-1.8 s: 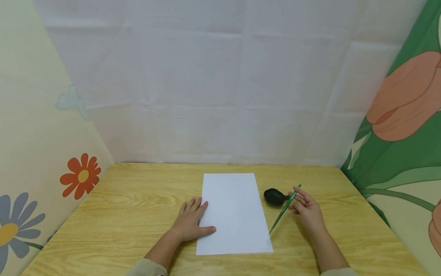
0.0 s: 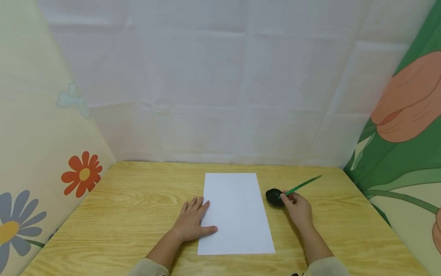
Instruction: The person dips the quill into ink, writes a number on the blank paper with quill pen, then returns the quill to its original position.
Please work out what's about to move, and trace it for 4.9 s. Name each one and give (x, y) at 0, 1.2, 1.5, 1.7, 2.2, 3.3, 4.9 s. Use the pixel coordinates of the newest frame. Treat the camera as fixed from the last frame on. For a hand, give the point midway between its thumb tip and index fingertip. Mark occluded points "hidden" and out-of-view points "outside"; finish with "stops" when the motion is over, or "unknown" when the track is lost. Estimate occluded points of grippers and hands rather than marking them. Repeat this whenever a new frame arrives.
green quill pen: (299, 186) (286, 184) (276, 182) (273, 181) (262, 180) (260, 177) (258, 177)
right hand: (274, 193) (259, 188) (250, 187) (248, 187) (239, 185) (237, 183) (234, 184)

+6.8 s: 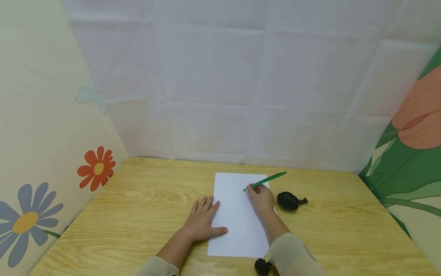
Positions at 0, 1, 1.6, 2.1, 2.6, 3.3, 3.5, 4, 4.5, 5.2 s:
green quill pen: (265, 181) (264, 182) (263, 183) (262, 184) (261, 185) (260, 186) (260, 187) stops
right hand: (240, 187) (239, 188) (238, 190) (237, 191) (236, 192) (235, 193) (235, 194) (234, 195) (234, 197) (234, 199)

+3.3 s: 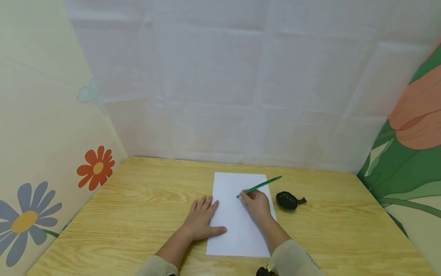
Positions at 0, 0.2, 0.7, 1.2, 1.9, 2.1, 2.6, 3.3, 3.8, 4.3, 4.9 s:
green quill pen: (259, 186) (258, 187) (259, 188) (258, 188) (257, 190) (257, 190) (257, 192) (257, 194) (257, 195) stops
right hand: (234, 193) (234, 193) (233, 195) (233, 197) (232, 199) (232, 199) (232, 201) (231, 204) (232, 205) (232, 207) (232, 210)

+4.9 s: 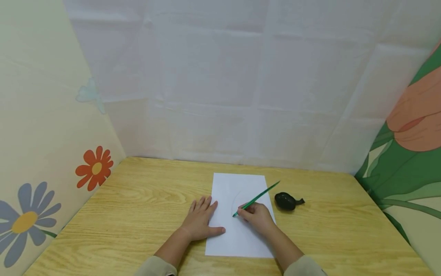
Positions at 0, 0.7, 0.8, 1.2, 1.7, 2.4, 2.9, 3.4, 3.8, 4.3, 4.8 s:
green quill pen: (256, 199) (258, 201) (258, 201) (259, 202) (260, 204) (261, 205) (264, 204) (266, 204) (267, 203) stops
right hand: (230, 210) (231, 213) (231, 213) (232, 215) (234, 216) (235, 217) (237, 218) (240, 218) (242, 217) stops

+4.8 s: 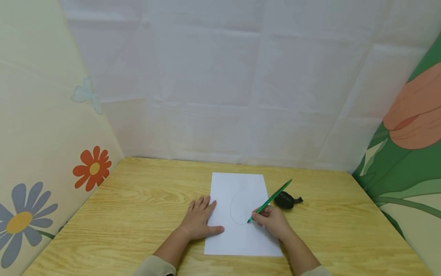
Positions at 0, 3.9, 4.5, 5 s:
green quill pen: (269, 201) (273, 193) (271, 191) (270, 191)
right hand: (245, 215) (247, 204) (246, 203) (244, 201)

